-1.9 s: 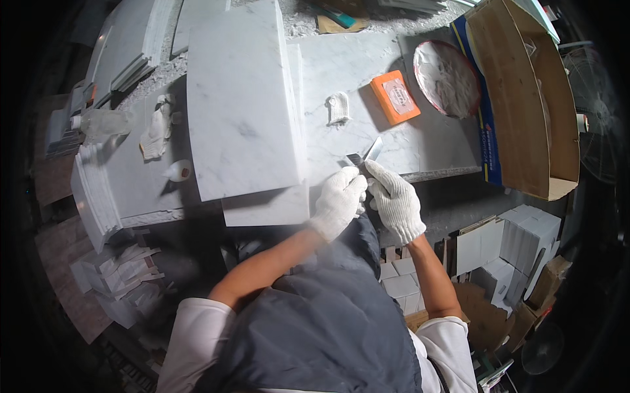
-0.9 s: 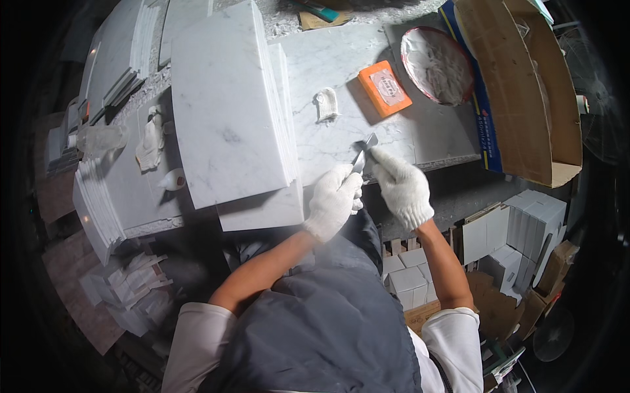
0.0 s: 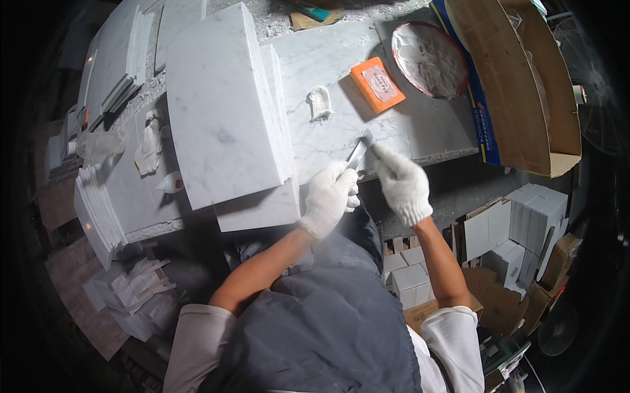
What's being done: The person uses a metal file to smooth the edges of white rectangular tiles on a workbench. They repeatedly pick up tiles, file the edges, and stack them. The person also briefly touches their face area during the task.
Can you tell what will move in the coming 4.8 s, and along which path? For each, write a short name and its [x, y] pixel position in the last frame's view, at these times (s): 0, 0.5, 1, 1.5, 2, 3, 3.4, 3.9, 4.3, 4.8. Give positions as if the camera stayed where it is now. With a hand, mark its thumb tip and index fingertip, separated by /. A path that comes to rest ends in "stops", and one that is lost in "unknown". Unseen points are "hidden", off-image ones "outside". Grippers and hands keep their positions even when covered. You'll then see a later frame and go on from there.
flat metal blade: [356, 154] [359, 150] [358, 155] [356, 155] [361, 150] [377, 162] [387, 153] [409, 173] [415, 56] [409, 51]
flat metal blade: [369, 141] [353, 155] [376, 141] [366, 146] [362, 155] [392, 156] [409, 158] [414, 153] [427, 163] [422, 165]
left hand: [354, 171]/[357, 176] [352, 176]/[354, 180] [351, 178]/[352, 184] [351, 178]/[354, 182] [352, 177]/[355, 171] [357, 179]/[365, 166] [367, 176]/[372, 160] [379, 183]/[377, 183] [389, 45]/[378, 42] [402, 12]/outside
right hand: [375, 168]/[374, 149] [370, 176]/[365, 159] [383, 160]/[382, 142] [378, 170]/[374, 150] [375, 182]/[374, 160] [394, 181]/[394, 161] [410, 183]/[417, 163] [419, 178]/[429, 158] [426, 186]/[434, 167] [418, 189]/[424, 166]

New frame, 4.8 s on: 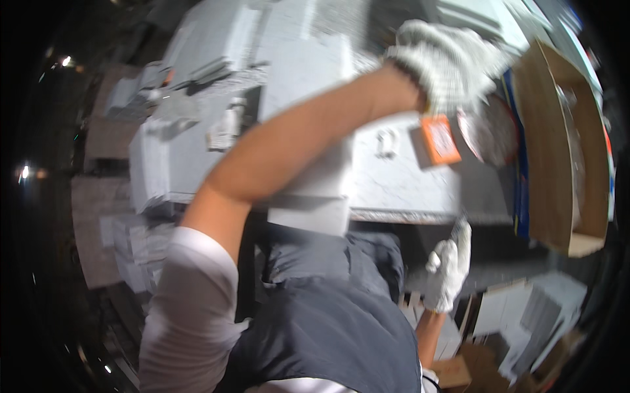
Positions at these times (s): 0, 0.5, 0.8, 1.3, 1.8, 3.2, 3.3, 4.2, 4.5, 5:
flat metal blade: [460, 222] [423, 192] [426, 207] [400, 176] [408, 175] [478, 148] [481, 147] [365, 159] [366, 152] [351, 149]
small translucent squeeze bottle: [237, 165] [237, 165] [237, 165] [247, 167] [252, 146] [251, 130] [249, 130] [257, 127] stops
left hand: [472, 83]/[471, 68] [338, 207]/[326, 172] [280, 222]/[279, 214] [255, 171]/[242, 163] [264, 151]/[252, 135] [259, 134]/[245, 116] [261, 135]/[246, 116] [271, 134]/[255, 121] [271, 137]/[244, 116] [271, 136]/[250, 119]
right hand: [450, 242]/[462, 224] [411, 214]/[411, 204] [413, 215]/[412, 210] [398, 204]/[403, 184] [410, 197]/[418, 180] [482, 161]/[485, 155] [486, 160]/[491, 154] [377, 180]/[384, 161] [381, 175]/[384, 156] [362, 164]/[369, 152]

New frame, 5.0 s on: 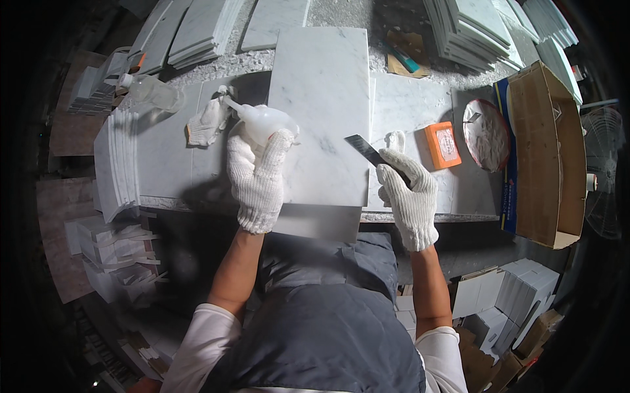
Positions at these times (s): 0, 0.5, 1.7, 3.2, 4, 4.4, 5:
flat metal blade: [365, 150] [368, 143] [414, 173] [406, 173] [405, 173] [407, 172] [474, 161]
small translucent squeeze bottle: [264, 122] [263, 121] [310, 134] [327, 138] [330, 139] [329, 138] [283, 117]
left hand: [286, 134]/[257, 111] [287, 134]/[258, 111] [298, 147]/[321, 115] [307, 137]/[328, 123] [305, 139]/[330, 125] [304, 138]/[330, 125] [292, 123]/[280, 98]
right hand: [379, 167]/[381, 154] [385, 161]/[385, 145] [413, 195]/[416, 171] [405, 189]/[407, 174] [405, 189]/[407, 174] [405, 188]/[407, 172] [477, 174]/[480, 161]

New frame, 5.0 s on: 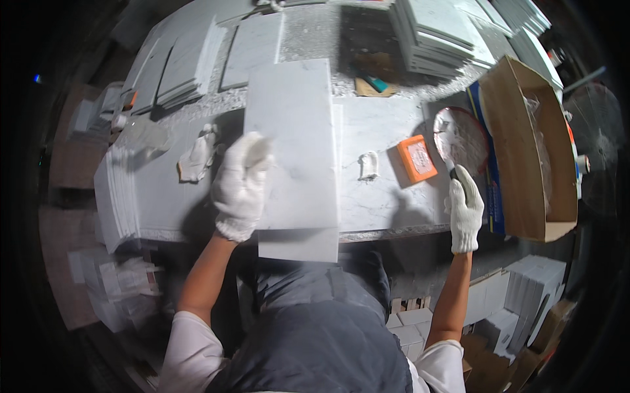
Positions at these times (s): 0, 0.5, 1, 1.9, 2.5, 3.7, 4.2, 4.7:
flat metal blade: [451, 169] [448, 155] [449, 155] [369, 149] [340, 149] [376, 157] [382, 174] [381, 175]
small translucent squeeze bottle: [258, 152] [241, 136] [241, 137] [251, 133] [254, 133] [283, 140] [293, 142] [296, 143]
left hand: [266, 156]/[254, 135] [253, 141]/[235, 134] [255, 145]/[235, 134] [263, 143]/[245, 133] [267, 142]/[248, 130] [282, 152]/[276, 126] [278, 146]/[293, 128] [273, 150]/[292, 129]
right hand: [455, 182]/[458, 168] [454, 163]/[453, 156] [453, 165]/[454, 155] [380, 162]/[375, 148] [356, 169]/[343, 141] [378, 173]/[384, 155] [384, 188]/[385, 167] [382, 188]/[387, 172]

